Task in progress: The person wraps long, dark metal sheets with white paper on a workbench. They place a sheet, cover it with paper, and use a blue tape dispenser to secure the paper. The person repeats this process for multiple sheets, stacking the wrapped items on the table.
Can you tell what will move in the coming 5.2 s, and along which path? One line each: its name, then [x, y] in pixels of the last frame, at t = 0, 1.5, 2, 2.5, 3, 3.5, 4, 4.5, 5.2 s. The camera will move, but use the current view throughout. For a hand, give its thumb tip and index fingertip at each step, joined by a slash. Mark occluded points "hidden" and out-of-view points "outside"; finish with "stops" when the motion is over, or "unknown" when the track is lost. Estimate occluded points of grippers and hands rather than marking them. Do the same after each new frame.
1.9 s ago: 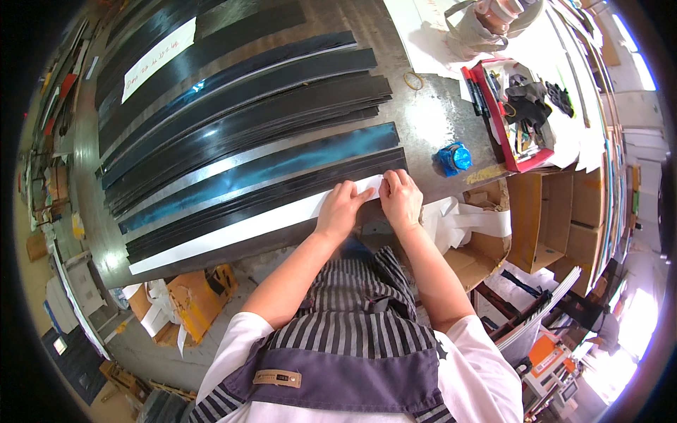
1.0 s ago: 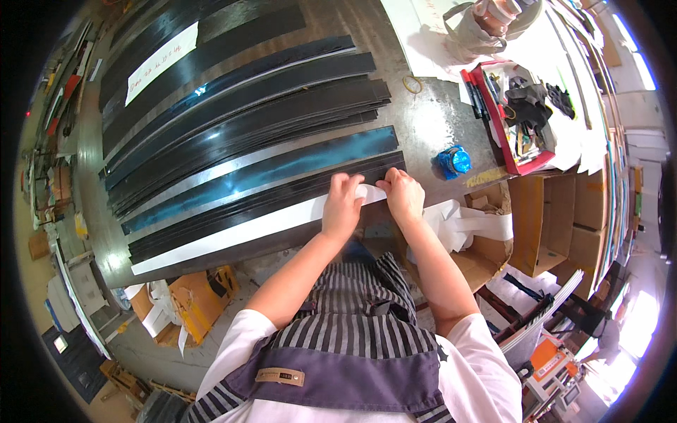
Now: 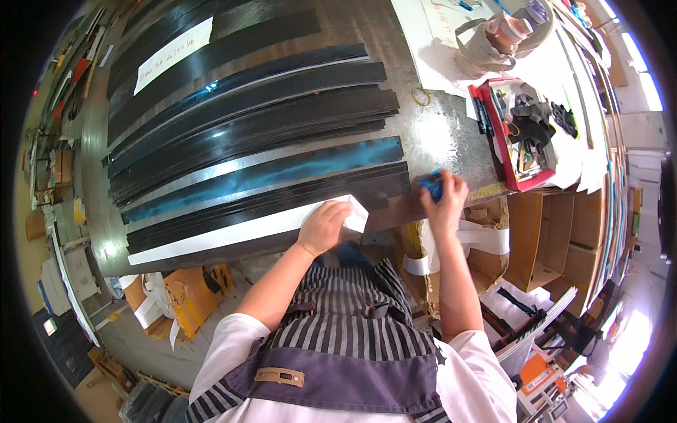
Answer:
blue tape-wrapped weight: [434, 187] [377, 199] stops
white backing paper strip: [250, 229] [189, 244] [193, 255] [186, 248] [157, 288] [167, 280] [171, 303] [122, 315] hidden
left hand: [344, 219]/[348, 213] [239, 237]/[245, 228] [191, 247]/[196, 241] [188, 250]/[190, 243] [148, 257]/[146, 253] [143, 249]/[145, 251] [165, 295]/[163, 280] [140, 300]/[126, 291] [321, 256]/[327, 241]
right hand: [425, 191]/[442, 170] [282, 271]/[275, 249] [215, 326]/[214, 321] [195, 254]/[194, 245] [167, 331]/[168, 328] [199, 325]/[201, 322] [169, 299]/[165, 296] [243, 269]/[243, 259] [367, 258]/[365, 248]

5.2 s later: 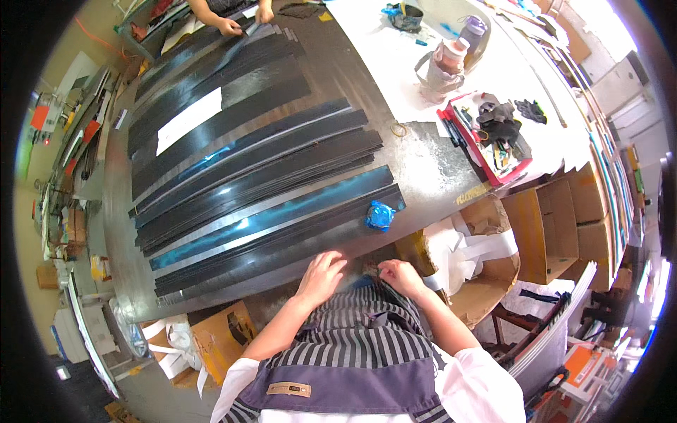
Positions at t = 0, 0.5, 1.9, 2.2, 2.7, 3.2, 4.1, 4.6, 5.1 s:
blue tape-wrapped weight: [380, 216] [376, 216] [431, 193] stops
glossy dark film strip: [280, 257] [281, 266] [284, 273] [277, 271] [283, 267] [286, 274] [295, 258] stops
left hand: [340, 276]/[344, 262] [358, 242]/[361, 230] [372, 241]/[360, 220] [352, 231]/[348, 227] [363, 277]/[350, 257] [260, 267]/[258, 260] [269, 256]/[260, 254] stops
right hand: [382, 274]/[379, 267] [375, 235]/[381, 201] [374, 226]/[380, 213] [368, 226]/[373, 201] [356, 252]/[356, 246] [402, 215]/[403, 216] [398, 210]/[402, 206] stops

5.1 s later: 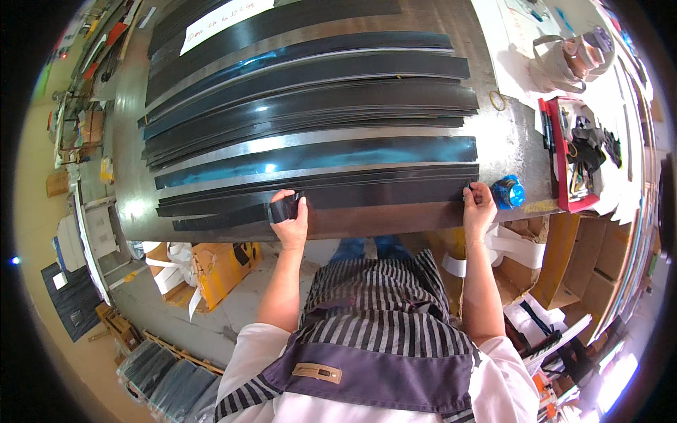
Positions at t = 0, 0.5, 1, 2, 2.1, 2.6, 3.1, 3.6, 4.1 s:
glossy dark film strip: [323, 199] [328, 196] [324, 199] [262, 219] [260, 220] [259, 210] [254, 210] [247, 210] [234, 214]
left hand: [303, 199]/[291, 195] [303, 198]/[290, 193] [306, 197]/[292, 193] [208, 227]/[211, 208] [207, 226]/[201, 207] [209, 217]/[175, 210] [210, 215]/[178, 210] [214, 214]/[181, 207] [192, 218]/[172, 213]
right hand: [466, 189]/[470, 186] [467, 189]/[478, 189] [380, 199]/[380, 192] [372, 194]/[375, 187] [372, 195]/[376, 187] [376, 194]/[378, 186] [379, 193]/[382, 184] [306, 208]/[302, 198] [247, 221]/[242, 211]

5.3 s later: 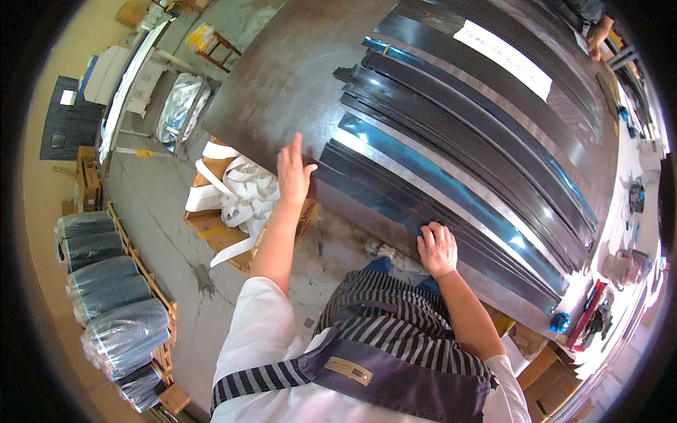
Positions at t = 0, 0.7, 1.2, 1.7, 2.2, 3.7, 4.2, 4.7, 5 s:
glossy dark film strip: [413, 220] [453, 243] [470, 245] hidden hidden hidden hidden hidden hidden
stack of long black strips: [434, 211] [444, 216] [443, 223] [432, 234] [423, 250] [440, 222] [448, 222] [449, 220] [453, 211]
left hand: [309, 165]/[296, 136] [372, 202]/[378, 187] [374, 196]/[383, 180] [371, 192]/[385, 174] [372, 195]/[379, 193] [315, 131]/[299, 104] [378, 161]/[400, 147] [399, 169]/[422, 153] [486, 210]/[500, 192]
right hand: [419, 239]/[422, 228] [505, 280]/[509, 273] [511, 290]/[520, 283] [514, 286]/[524, 270] [519, 297]/[521, 285] [550, 289]/[561, 287] [547, 292]/[557, 272] [547, 292]/[557, 272] [564, 265]/[572, 256]

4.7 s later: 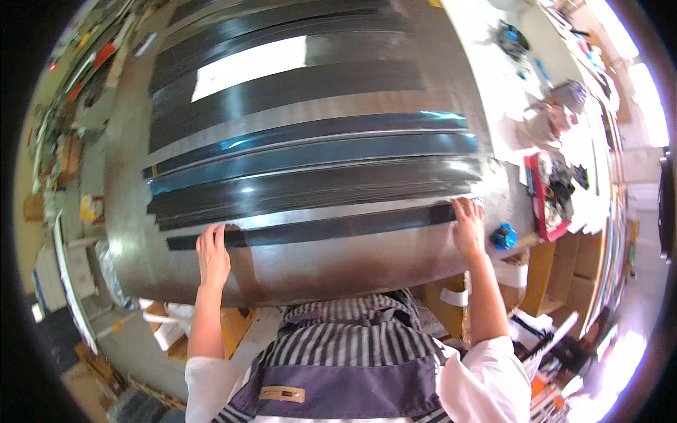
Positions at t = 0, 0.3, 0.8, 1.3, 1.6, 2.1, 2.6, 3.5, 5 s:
stack of long black strips: [323, 229] [323, 213] stops
long matte black strip: hidden hidden [308, 176] [340, 179] [309, 244] [326, 246] [324, 232] stops
glossy dark film strip: hidden hidden hidden hidden hidden hidden [323, 149] [303, 161] [324, 273]
left hand: [222, 248]/[225, 226] [306, 224]/[304, 200] [347, 204]/[333, 182] [268, 188]/[291, 183] [216, 250]/[205, 254] [226, 255]/[208, 257] [313, 257]/[309, 245] outside [343, 281]/[344, 269]
right hand: [461, 224]/[455, 199] [464, 182]/[467, 167] [482, 154]/[484, 159] [532, 190]/[529, 185] [481, 226]/[483, 230] [466, 223]/[472, 226] [466, 146]/[475, 145] [491, 155]/[489, 142] [456, 253]/[464, 237]

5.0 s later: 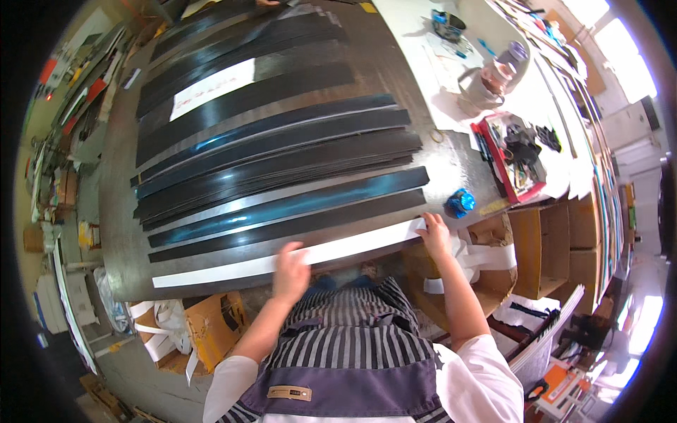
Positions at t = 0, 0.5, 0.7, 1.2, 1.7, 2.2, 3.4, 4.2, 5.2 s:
blue tape-wrapped weight: [460, 203] [460, 203] [460, 203] [460, 203] [460, 203] [460, 203] [460, 203] [458, 201] [416, 226]
white backing paper strip: [288, 260] [305, 256] [309, 254] [313, 254] [312, 255] [312, 253] [315, 253] [305, 255] [287, 259]
glossy dark film strip: [288, 262] [305, 258] [309, 256] [313, 255] [312, 256] [312, 255] [413, 221] [408, 230] [408, 230]
left hand: [301, 265]/[300, 252] [403, 238]/[402, 234] [402, 239]/[407, 233] [396, 240]/[413, 230] [398, 241]/[414, 231] [400, 241]/[414, 231] [403, 235]/[407, 224] [385, 250]/[390, 244] [355, 249]/[359, 242]
right hand: [419, 231]/[424, 214] [414, 243]/[417, 229] [419, 236]/[419, 229] [419, 236]/[419, 237] [420, 238]/[419, 233] [420, 232]/[422, 234] [417, 222]/[423, 223] [453, 206]/[467, 189] [386, 285]/[378, 280]

